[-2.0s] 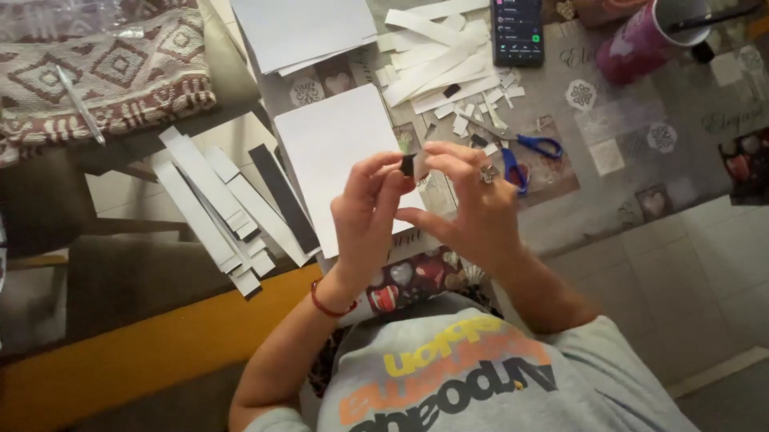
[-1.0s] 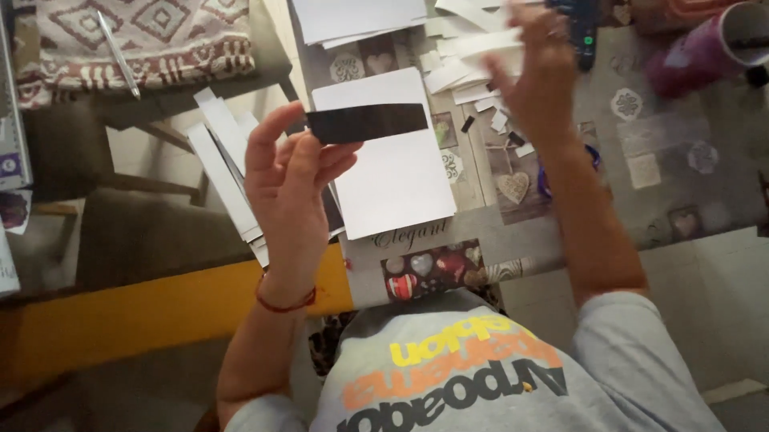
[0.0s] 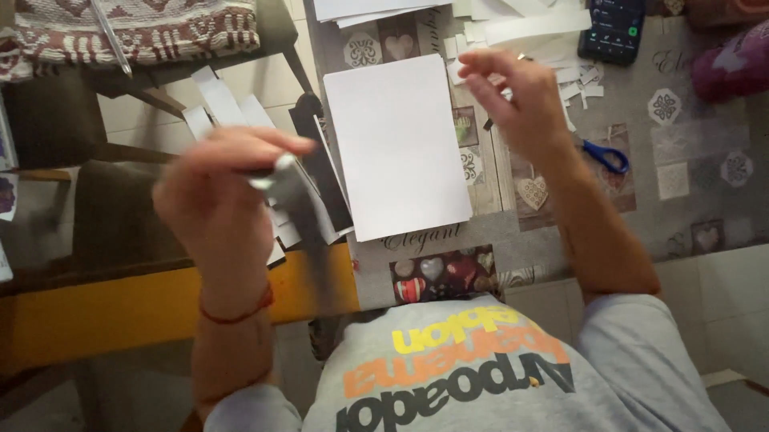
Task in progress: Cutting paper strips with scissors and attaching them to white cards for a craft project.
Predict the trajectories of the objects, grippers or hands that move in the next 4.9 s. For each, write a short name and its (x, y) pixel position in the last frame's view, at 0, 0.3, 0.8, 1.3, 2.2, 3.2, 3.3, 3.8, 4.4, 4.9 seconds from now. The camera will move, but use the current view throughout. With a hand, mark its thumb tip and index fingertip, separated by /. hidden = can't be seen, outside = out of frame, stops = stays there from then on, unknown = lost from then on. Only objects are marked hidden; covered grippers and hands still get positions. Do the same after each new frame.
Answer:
black adhesive strip: (306, 228) (265, 171) (300, 157) (369, 146) (397, 86) (393, 107) stops
left hand: (252, 155)/(273, 160) (281, 133)/(291, 127) (314, 116)/(322, 109) (350, 115)/(343, 112) (341, 97)/(344, 84) (341, 101)/(323, 117) (342, 101)/(322, 118) (344, 102)/(321, 118) stops
right hand: (468, 77)/(461, 64) (444, 112)/(459, 51) (429, 115)/(455, 58) (434, 127)/(417, 85) (455, 69)/(459, 78) (438, 88)/(455, 100) stops

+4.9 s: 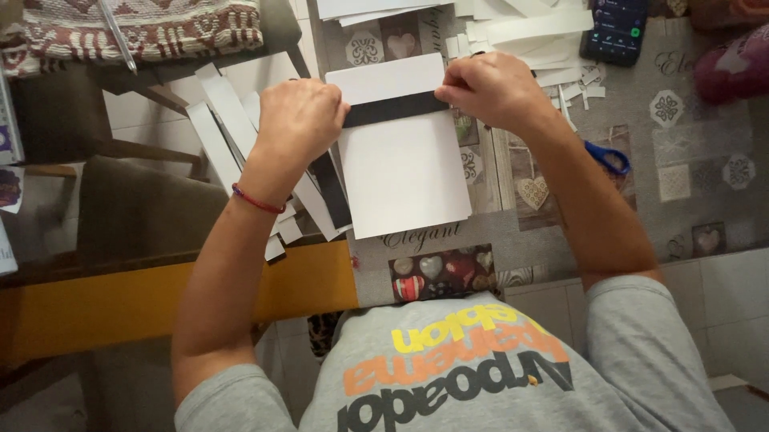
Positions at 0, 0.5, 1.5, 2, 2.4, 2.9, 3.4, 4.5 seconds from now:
black adhesive strip: (394, 108) (394, 107) (393, 110) (380, 116) (388, 108) (386, 111) (381, 128) hidden
white card: (398, 145) (398, 145) (398, 145) (398, 145) (398, 145) (398, 145) (395, 149) outside
left hand: (343, 100)/(321, 124) (341, 101)/(320, 124) (346, 107)/(320, 126) (356, 138)/(350, 102) (365, 163)/(354, 113) (366, 165)/(333, 111) (331, 142)/(307, 100) (278, 120)/(265, 86)
right hand: (436, 92)/(455, 103) (437, 94)/(452, 101) (432, 96)/(450, 98) (376, 155)/(377, 95) (383, 160)/(408, 98) (407, 181)/(431, 109) (428, 233)/(414, 214) outside

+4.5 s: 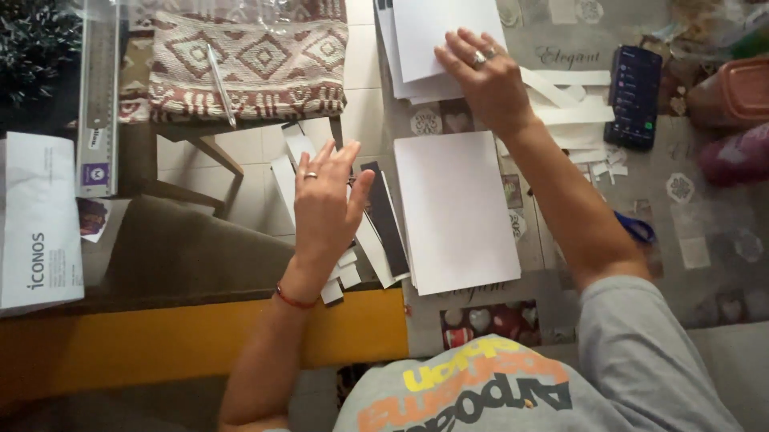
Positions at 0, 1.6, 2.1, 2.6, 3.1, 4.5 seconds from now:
black adhesive strip: hidden hidden outside (441, 3) (432, 9) hidden
white card: (441, 24) hidden (446, 28) (446, 37) (443, 46) (456, 100)
left hand: (370, 175)/(358, 146) (356, 168)/(346, 142) (402, 13)/(380, 6) outside (414, 19)/(385, 23) (299, 159)/(301, 141)

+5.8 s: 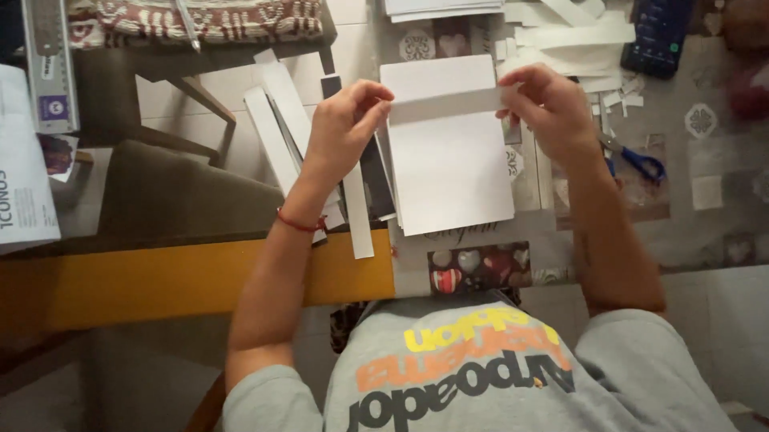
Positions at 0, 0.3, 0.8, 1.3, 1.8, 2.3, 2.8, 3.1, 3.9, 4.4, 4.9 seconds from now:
white-backed strip: (445, 104) (451, 112) (451, 112) (451, 112) (451, 112) (451, 112) (451, 112) (450, 109) (447, 101) (446, 103) (508, 116)
left hand: (388, 105)/(389, 102) (373, 93)/(376, 78) (409, 69)/(430, 52) (415, 59)/(430, 39) (374, 114)/(364, 86) (378, 115)/(374, 98) (408, 147)/(379, 89) (416, 166)/(386, 93) (415, 167)/(381, 98) (414, 165)/(400, 113) (476, 121)/(476, 115)
right hand: (503, 97)/(499, 89) (491, 125)/(503, 91) (458, 226)/(427, 183) (453, 229)/(438, 161) (519, 143)/(543, 97) (519, 141)/(529, 106) (518, 103)/(513, 95) (504, 102)/(506, 112) (501, 95)/(501, 105) (501, 95)/(502, 107) (551, 113)/(545, 115)

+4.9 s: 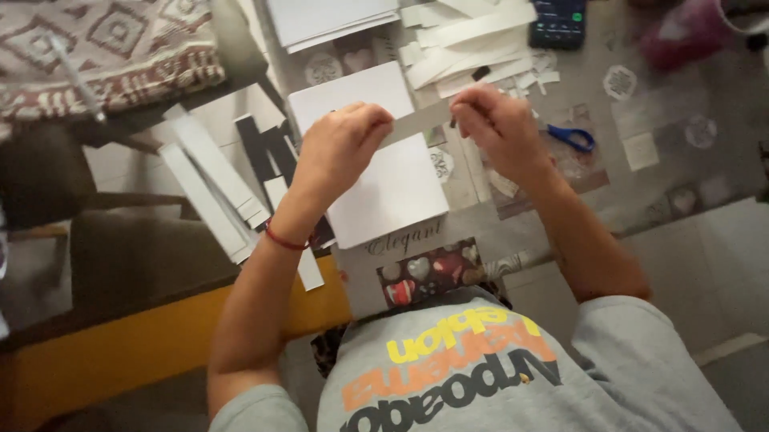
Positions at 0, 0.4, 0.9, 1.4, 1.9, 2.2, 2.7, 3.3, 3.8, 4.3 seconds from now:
white-backed strip: (415, 121) (422, 101) (436, 98) (443, 95) (461, 94) (474, 100) (480, 99) (484, 99) (442, 86) (393, 132)
blue-handled scissors: (559, 134) (546, 139) (547, 149) (555, 148) (541, 169) (512, 151) (515, 145) (516, 146) (540, 139) (544, 128)
left hand: (392, 130)/(390, 124) (406, 104)/(400, 104) (421, 99)/(416, 103) (430, 93)/(422, 98) (448, 93)/(441, 96) (463, 98)/(455, 100) (469, 97)/(460, 101) (475, 94)/(463, 101) (431, 96)/(428, 88) (392, 134)/(386, 121)
right hand: (459, 109)/(455, 111) (551, 158)/(568, 131) (564, 181)/(572, 151) (575, 180)/(582, 157) (522, 186)/(534, 167) (491, 185)/(495, 166) (498, 178)/(501, 166) (498, 175)/(504, 170) (550, 170)/(572, 141) (416, 102)/(415, 72)

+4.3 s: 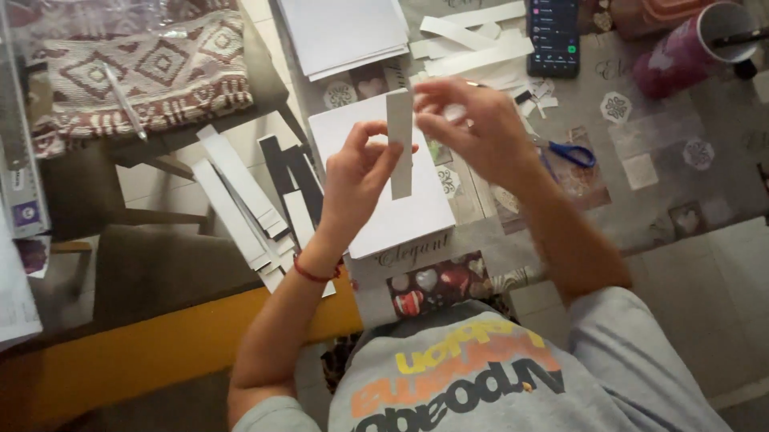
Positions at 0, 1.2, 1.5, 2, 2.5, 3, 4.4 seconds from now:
white-backed strip: (400, 143) (357, 113) (359, 112) (358, 114) (360, 109) stops
left hand: (399, 146)/(395, 136) (372, 152)/(353, 108) (379, 158)/(354, 112) (381, 163)/(355, 114) (379, 167)/(358, 112) stops
right hand: (422, 119)/(421, 93) (357, 118)/(358, 109) (364, 118)/(364, 111) (364, 122)/(363, 115) (360, 110)/(360, 108) (356, 115)/(354, 105) (363, 112)/(360, 102)

